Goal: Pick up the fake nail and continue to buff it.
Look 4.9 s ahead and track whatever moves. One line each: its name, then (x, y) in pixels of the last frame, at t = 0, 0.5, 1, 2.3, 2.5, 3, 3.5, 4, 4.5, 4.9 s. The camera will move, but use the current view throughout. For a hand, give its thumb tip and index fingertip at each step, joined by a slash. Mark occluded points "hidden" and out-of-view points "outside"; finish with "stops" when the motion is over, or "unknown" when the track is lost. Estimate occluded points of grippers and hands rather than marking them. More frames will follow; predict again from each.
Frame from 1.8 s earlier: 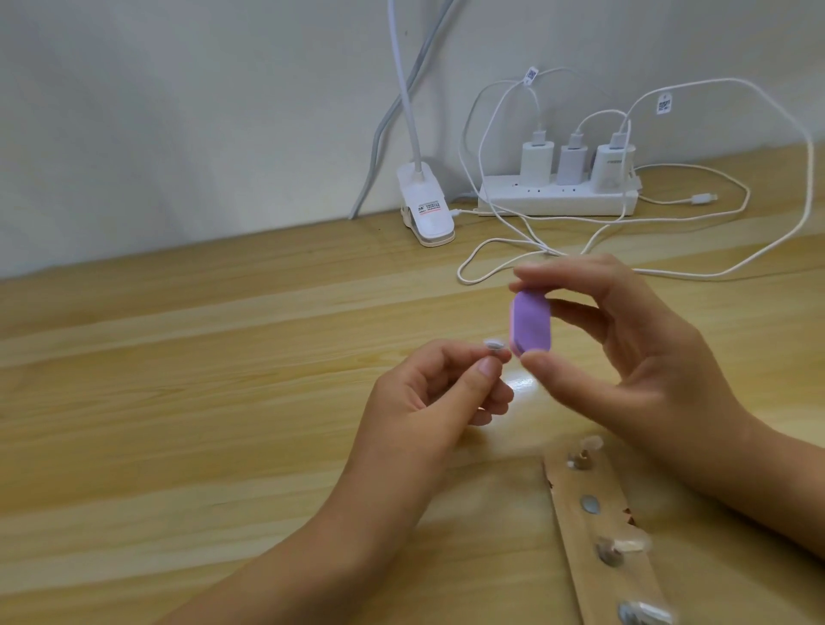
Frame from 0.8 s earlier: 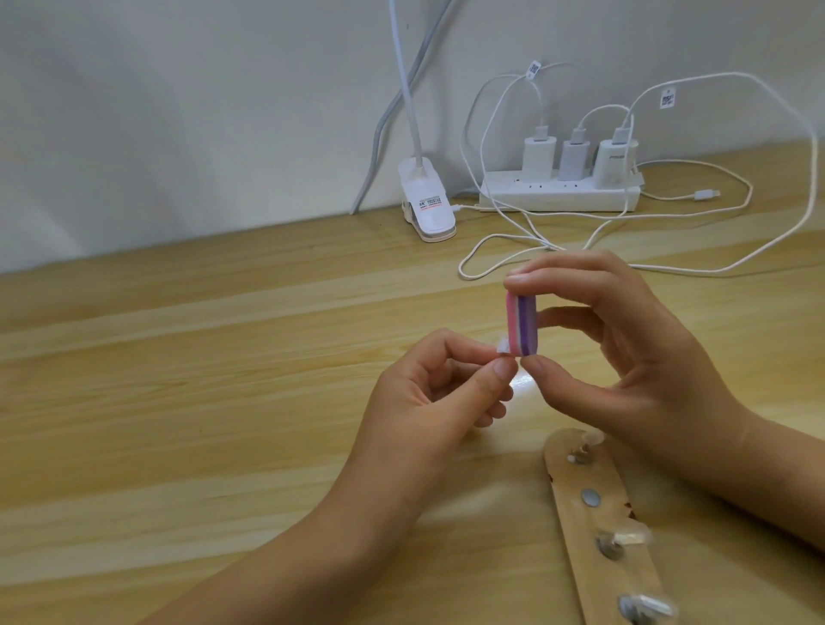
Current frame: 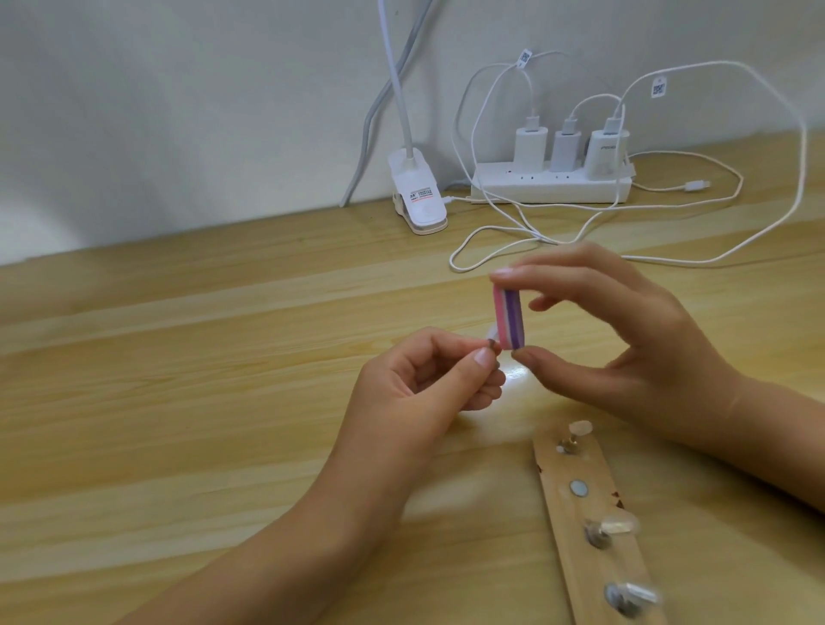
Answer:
pink and purple nail buffer block: (508, 317) (501, 313) (496, 323) (499, 320) (497, 312) (497, 329) (501, 326) (499, 343) (507, 324) (505, 324)
fake nail on metal stand: (492, 338) (495, 344) (483, 337) (489, 338) (498, 345) (473, 326) (485, 335) (520, 355) (490, 341) (486, 341)
left hand: (488, 356)/(504, 355) (493, 359)/(504, 366) (475, 348)/(491, 347) (494, 352)/(498, 353) (499, 357)/(502, 360) (476, 340)/(483, 342) (491, 352)/(496, 351) (513, 376)/(527, 361) (497, 360)/(493, 365) (493, 357)/(486, 361)
right hand: (516, 343)/(498, 277) (514, 337)/(488, 271) (514, 346)/(484, 281) (518, 346)/(481, 286) (517, 343)/(480, 280) (519, 351)/(476, 299) (523, 348)/(479, 298) (529, 349)/(475, 321) (511, 336)/(481, 307) (510, 338)/(481, 307)

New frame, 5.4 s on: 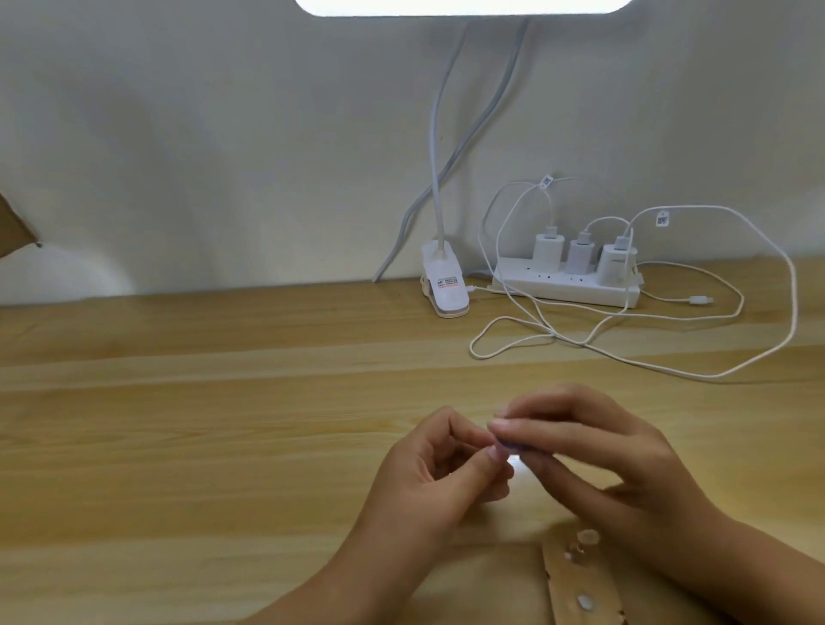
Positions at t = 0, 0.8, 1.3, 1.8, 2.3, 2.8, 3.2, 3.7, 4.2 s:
pink and purple nail buffer block: (511, 446) (512, 441) (517, 432) (517, 450) (547, 389) (522, 428) (520, 427) (536, 406) (565, 382)
fake nail on metal stand: hidden hidden (517, 445) (512, 440) (507, 436) (511, 443) (524, 458) (585, 522) (595, 589)
left hand: (518, 448)/(500, 461) (517, 451)/(534, 453) (523, 459)/(536, 463) (526, 462)/(538, 466) (509, 453)/(532, 445) (514, 459)/(508, 465) (526, 472)/(523, 483) (581, 536)/(582, 532) (603, 594)/(584, 578)
right hand: (520, 434)/(495, 409) (525, 444)/(494, 418) (530, 444)/(502, 422) (530, 443)/(501, 430) (549, 401)/(540, 345) (521, 445)/(505, 404) (524, 446)/(506, 403) (551, 413)/(525, 377) (578, 385)/(545, 357)

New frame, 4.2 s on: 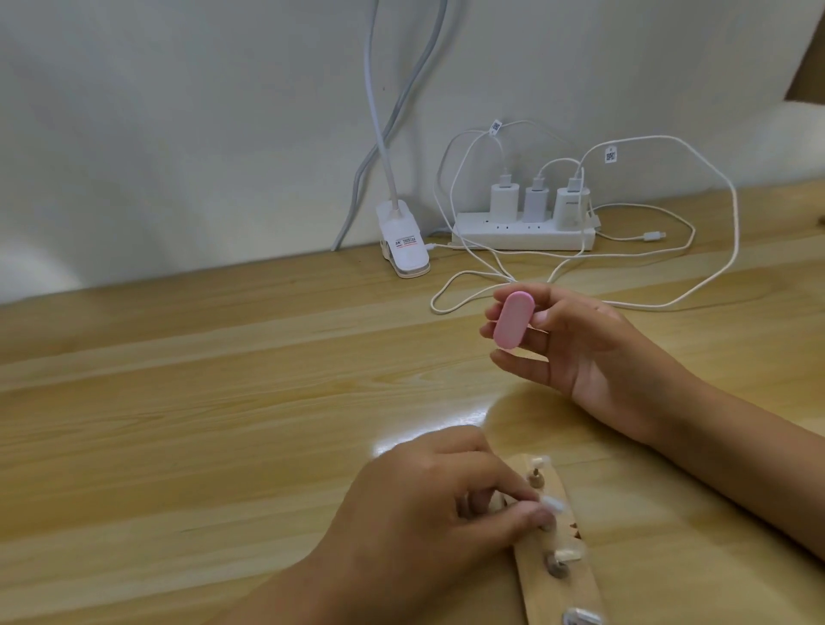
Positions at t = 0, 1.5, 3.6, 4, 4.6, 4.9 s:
pink and purple nail buffer block: (513, 320) (463, 393) hidden hidden hidden hidden
left hand: (552, 510)/(537, 500) (463, 399)/(485, 398) unknown
right hand: (526, 322)/(492, 297) (460, 408)/(430, 374) unknown

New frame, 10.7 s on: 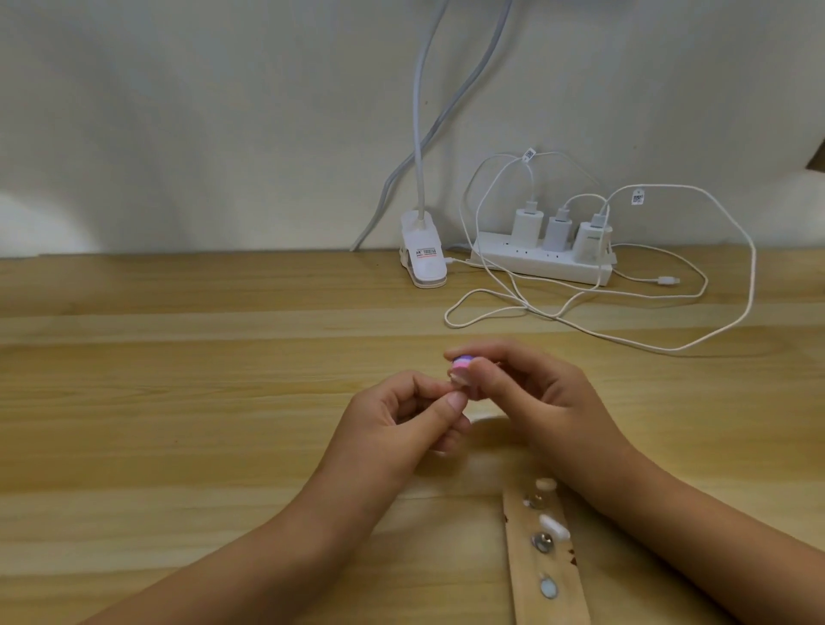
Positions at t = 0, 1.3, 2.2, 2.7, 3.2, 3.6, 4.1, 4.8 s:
pink and purple nail buffer block: (462, 369) (466, 368) (475, 364) (477, 365) (485, 352) (475, 362) (486, 341) (479, 364)
left hand: (466, 400)/(470, 398) (458, 391)/(463, 392) (456, 386)/(463, 389) (458, 385)/(462, 389) (465, 396)/(460, 394) (467, 398)/(460, 400) (461, 388)/(467, 378) (465, 396)/(468, 399)
right hand: (472, 362)/(455, 351) (468, 361)/(454, 350) (472, 369)/(456, 353) (475, 370)/(457, 347) (480, 360)/(467, 341) (490, 358)/(478, 344) (503, 340)/(489, 324) (485, 353)/(467, 345)

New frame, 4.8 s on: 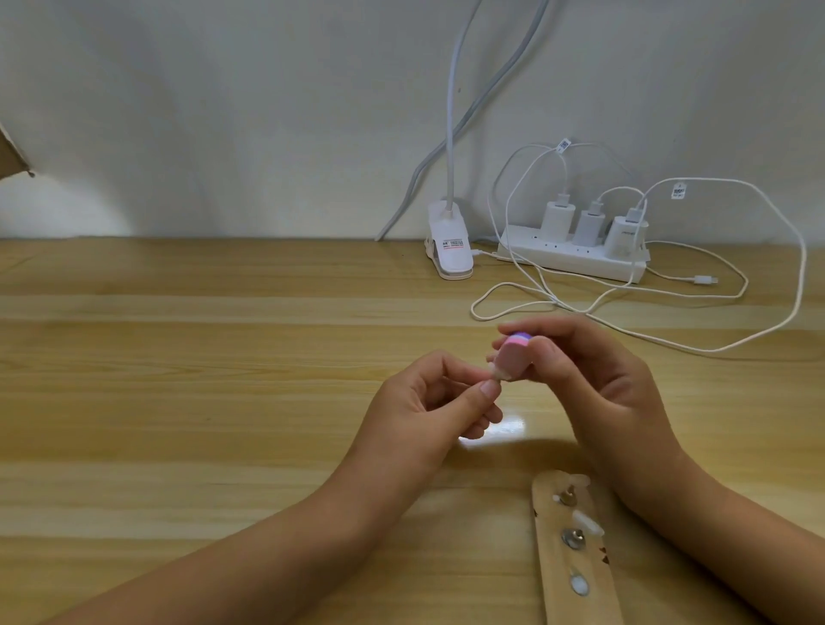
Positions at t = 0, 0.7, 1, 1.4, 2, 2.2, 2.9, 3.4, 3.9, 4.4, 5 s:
pink and purple nail buffer block: (513, 356) (499, 361) (506, 359) (504, 359) (498, 363) (500, 362) (509, 364) (502, 366) (511, 364) (503, 366) (502, 364)
right hand: (521, 344)/(501, 336) (505, 352)/(488, 345) (507, 353)/(489, 343) (506, 351)/(489, 344) (505, 354)/(485, 345) (507, 352)/(489, 342) (512, 352)/(491, 347) (506, 360)/(493, 350) (508, 354)/(497, 348) (505, 359)/(494, 348) (501, 355)/(490, 346)

